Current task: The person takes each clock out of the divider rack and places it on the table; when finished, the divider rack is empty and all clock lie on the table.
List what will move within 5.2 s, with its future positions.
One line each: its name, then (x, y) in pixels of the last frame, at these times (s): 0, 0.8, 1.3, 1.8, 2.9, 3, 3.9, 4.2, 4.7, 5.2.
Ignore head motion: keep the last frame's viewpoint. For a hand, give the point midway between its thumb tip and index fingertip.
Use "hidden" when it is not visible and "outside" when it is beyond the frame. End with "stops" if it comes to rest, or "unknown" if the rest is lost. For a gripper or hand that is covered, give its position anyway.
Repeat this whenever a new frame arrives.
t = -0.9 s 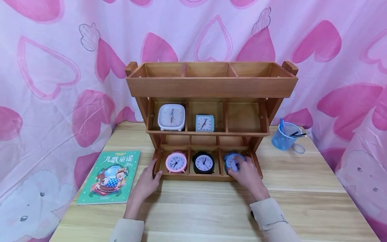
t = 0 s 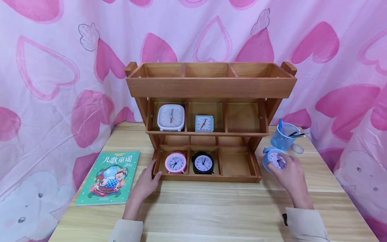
black round alarm clock: (203, 163) (203, 163) (203, 163) (202, 162) (289, 159) (299, 162) (302, 170) (305, 173) stops
right hand: (276, 160) (273, 157) (213, 161) (200, 165) (290, 160) (301, 162) (298, 160) (255, 157) (180, 162) (171, 163)

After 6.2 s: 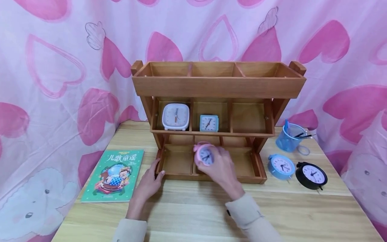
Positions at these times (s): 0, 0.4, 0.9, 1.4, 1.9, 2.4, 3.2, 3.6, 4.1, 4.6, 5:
pink round alarm clock: (206, 156) (266, 174) (283, 194) (286, 195) stops
small teal square clock: (209, 123) (209, 123) (209, 123) (209, 123) (209, 123) (210, 123) (271, 137) (313, 189) (313, 196) stops
right hand: (201, 157) (266, 175) (283, 194) (277, 177) (224, 120) (215, 119) (281, 132) (322, 183) (322, 192) unknown

